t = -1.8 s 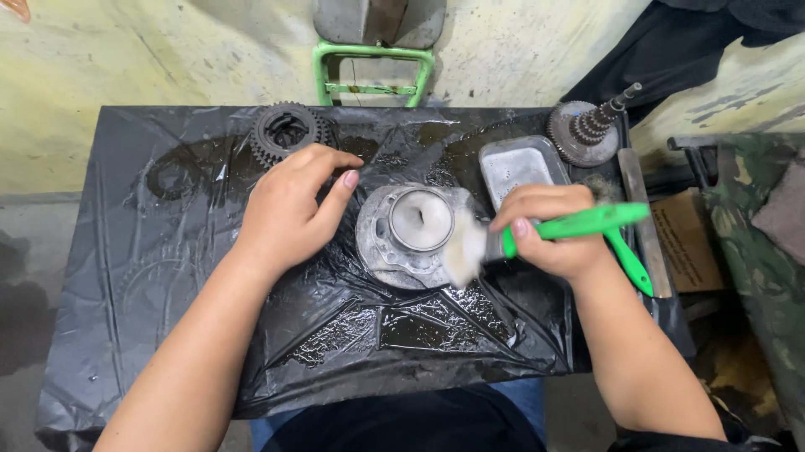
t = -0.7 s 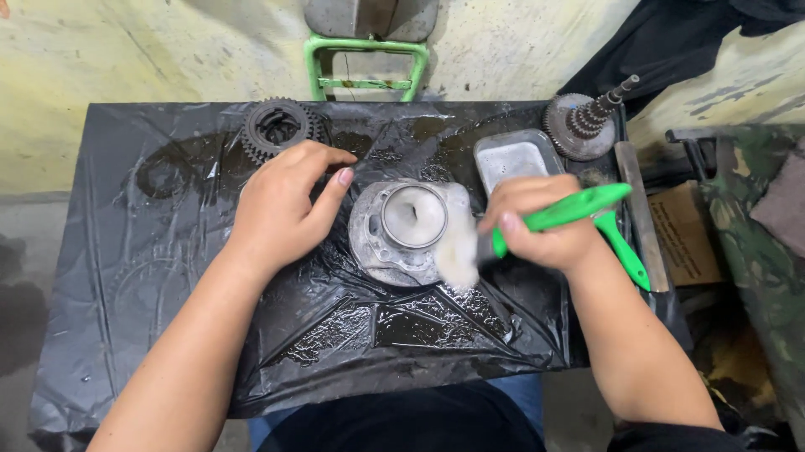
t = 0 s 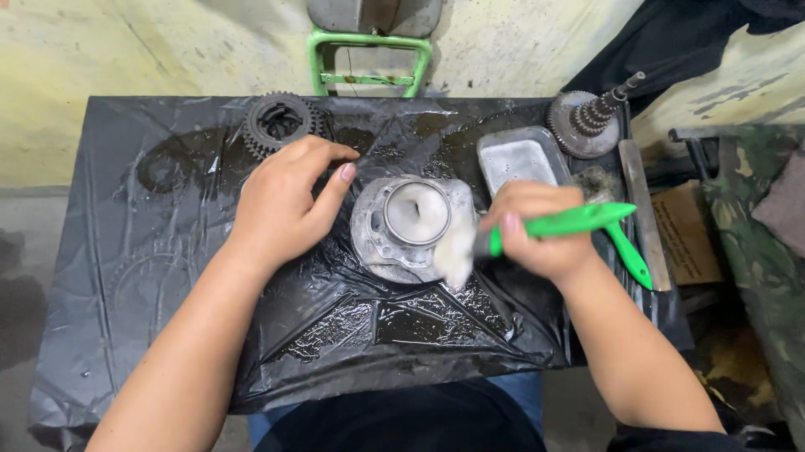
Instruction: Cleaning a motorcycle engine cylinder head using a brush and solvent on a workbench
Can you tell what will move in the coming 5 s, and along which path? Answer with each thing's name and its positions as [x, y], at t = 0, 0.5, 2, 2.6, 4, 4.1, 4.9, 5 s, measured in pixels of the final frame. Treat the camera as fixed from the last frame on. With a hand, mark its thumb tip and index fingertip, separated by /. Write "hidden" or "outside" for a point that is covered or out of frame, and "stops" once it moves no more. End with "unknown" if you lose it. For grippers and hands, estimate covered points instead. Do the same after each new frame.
green-handled brush with foamy bristles: [533, 229] [536, 223] [542, 223] [532, 275] [539, 240] [509, 291] [524, 256] [490, 305]
silver engine cylinder head: [411, 227] [411, 227] [419, 231] [423, 216] [414, 220] [413, 218] [406, 213] [406, 213]
left hand: [349, 169]/[357, 158] [353, 170]/[358, 159] [436, 259]/[418, 192] [464, 212]/[400, 187] [413, 243]/[436, 190] [417, 248]/[436, 187] [381, 169]/[391, 107] [356, 145]/[360, 109]
right hand: [496, 214]/[487, 236] [491, 207]/[491, 232] [513, 194]/[511, 218] [496, 246]/[482, 251] [508, 200]/[513, 231] [479, 269]/[469, 275] [494, 222]/[493, 245] [462, 286]/[442, 281]

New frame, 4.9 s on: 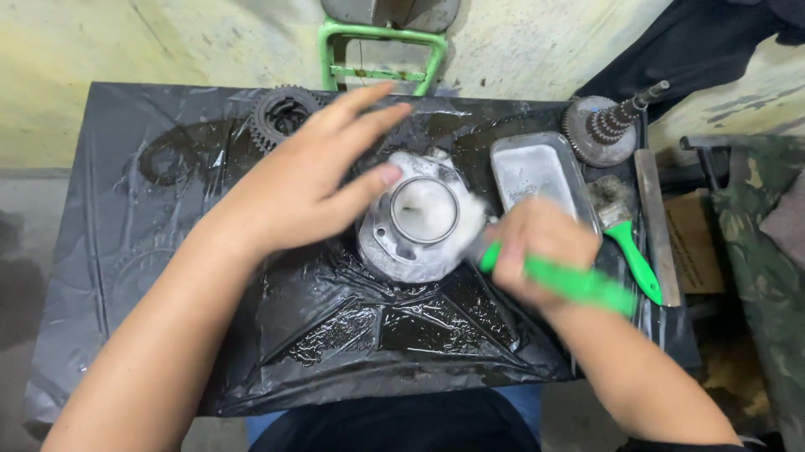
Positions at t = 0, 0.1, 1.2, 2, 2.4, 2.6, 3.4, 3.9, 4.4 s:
green-handled brush with foamy bristles: [538, 269] [502, 319] [548, 242] [519, 285] [519, 282] [550, 232] [537, 283] [557, 240] [526, 289]
left hand: [396, 175]/[407, 109] [369, 148]/[374, 109] [375, 176]/[383, 154] [374, 287]/[384, 153] [381, 291]/[391, 152] [389, 300]/[393, 158] [381, 288]/[389, 155] [379, 287]/[394, 150] [378, 283]/[405, 156]
right hand: [509, 233]/[506, 255] [475, 299]/[453, 291] [520, 213]/[508, 233] [494, 255]/[477, 260] [495, 254]/[477, 260] [530, 202]/[512, 216] [505, 253]/[495, 263] [523, 233]/[502, 236] [490, 270]/[472, 266]

